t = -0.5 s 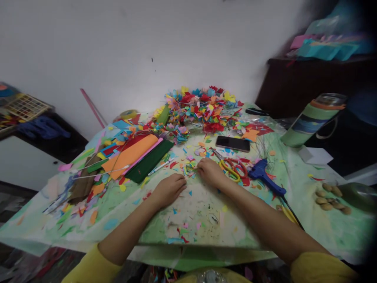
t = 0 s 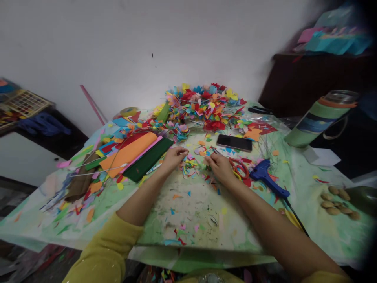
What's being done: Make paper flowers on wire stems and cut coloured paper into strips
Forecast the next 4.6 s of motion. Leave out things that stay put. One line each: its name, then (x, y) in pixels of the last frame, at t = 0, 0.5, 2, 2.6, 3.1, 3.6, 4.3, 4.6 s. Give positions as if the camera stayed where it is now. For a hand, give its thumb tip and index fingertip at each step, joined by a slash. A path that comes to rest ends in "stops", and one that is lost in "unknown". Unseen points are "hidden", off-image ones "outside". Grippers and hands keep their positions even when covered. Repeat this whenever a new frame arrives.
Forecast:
small coloured paper scraps: (193, 165) (191, 166) (188, 166) (198, 161) (203, 164) (197, 167) (203, 169) (199, 176)
left hand: (187, 153)/(188, 152) (183, 159)/(183, 152) (181, 166)/(182, 166) (183, 158)/(183, 152) (190, 170)/(188, 171) (178, 158)/(179, 156) (184, 162)/(184, 159) (183, 162)/(184, 158)
right hand: (206, 157)/(211, 166) (205, 163)/(197, 161) (191, 166)/(190, 166) (210, 151)/(207, 148) (211, 182)/(212, 185) (197, 188)/(193, 176) (210, 184)/(206, 174) (204, 189)/(198, 184)

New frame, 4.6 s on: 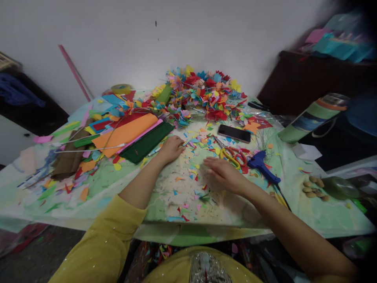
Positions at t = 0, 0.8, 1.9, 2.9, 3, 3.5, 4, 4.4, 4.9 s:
small coloured paper scraps: (197, 164) (197, 163) (186, 201) (199, 145) (199, 145) (199, 145) (198, 146) (183, 150) (187, 155)
left hand: (185, 148)/(185, 145) (185, 148)/(185, 144) (185, 148)/(185, 143) (185, 148)/(185, 145) (185, 148)/(185, 145) (185, 148)/(186, 147) (191, 150)/(192, 149) (185, 146)/(188, 146) (189, 150)/(189, 146)
right hand: (208, 173)/(201, 168) (214, 154)/(213, 156) (198, 209)/(196, 177) (207, 194)/(199, 177) (223, 176)/(218, 164) (234, 161)/(230, 157) (218, 150)/(217, 142) (181, 171)/(180, 156) (209, 147)/(205, 150)

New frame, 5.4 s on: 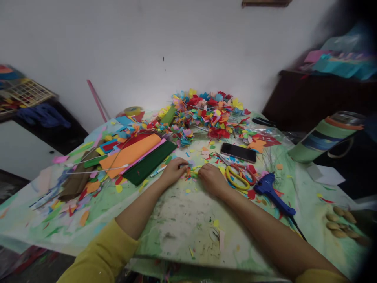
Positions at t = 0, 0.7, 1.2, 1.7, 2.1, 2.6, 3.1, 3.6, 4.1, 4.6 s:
small coloured paper scraps: (192, 171) (192, 168) (193, 168) (193, 170) (196, 171) (198, 166) (198, 170) (196, 170) (202, 169) (202, 169)
left hand: (188, 167)/(189, 166) (190, 172)/(190, 157) (190, 170)/(187, 168) (189, 172)/(188, 172) (192, 173)/(191, 170) (191, 172)/(191, 170) (191, 171)/(191, 170) (191, 172)/(194, 169) (195, 176)/(199, 172) (193, 173)/(197, 169)
right hand: (200, 175)/(199, 178) (196, 175)/(196, 171) (199, 175)/(196, 173) (203, 173)/(197, 170) (204, 172)/(202, 170) (205, 155)/(203, 157) (199, 165)/(197, 167) (196, 165)/(194, 167) (205, 166)/(203, 168) (209, 170)/(208, 172)

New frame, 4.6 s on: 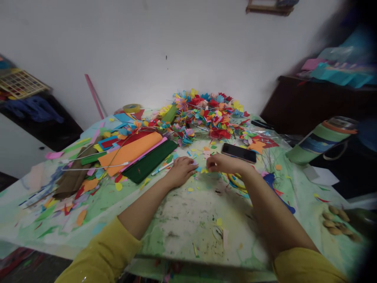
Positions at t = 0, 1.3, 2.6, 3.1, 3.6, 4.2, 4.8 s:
small coloured paper scraps: (201, 169) (207, 177) (197, 190) (193, 204) (189, 238) (159, 260) hidden
right hand: (212, 170)/(210, 171) (217, 180)/(212, 176) (199, 203)/(197, 180) (194, 210)/(190, 186) (220, 246)/(210, 206) outside/(154, 243) (176, 230)/(166, 224)

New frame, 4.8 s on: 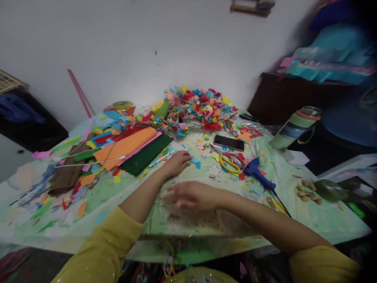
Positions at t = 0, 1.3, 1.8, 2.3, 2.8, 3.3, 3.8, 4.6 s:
folded orange crepe paper: (125, 146) (125, 146) (125, 146) (125, 146) (130, 146) (126, 146) (131, 144) (200, 146)
left hand: (190, 162)/(194, 159) (194, 148)/(195, 145) (187, 160)/(185, 162) (181, 152)/(181, 153) (140, 147)/(141, 146) (137, 143)/(134, 138) (135, 143)/(137, 142) (207, 145)/(202, 140)
right hand: (178, 207)/(167, 204) (204, 158)/(201, 157) (205, 159)/(201, 155) (204, 160)/(198, 157) (202, 161)/(198, 159) (198, 170)/(192, 168) (196, 175)/(192, 177) (205, 164)/(200, 153)

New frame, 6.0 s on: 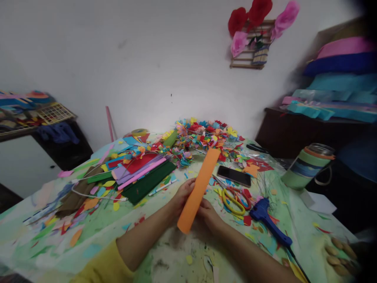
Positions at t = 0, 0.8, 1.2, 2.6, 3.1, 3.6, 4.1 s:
folded orange crepe paper: (199, 189) (194, 199) (201, 200) (192, 204) (187, 202) (186, 202) (197, 198)
right hand: (191, 204)/(187, 201) (206, 188)/(204, 186) (217, 182)/(202, 183) (211, 185)/(212, 179) (211, 185)/(211, 181) (213, 185)/(215, 181) (228, 177)/(230, 174)

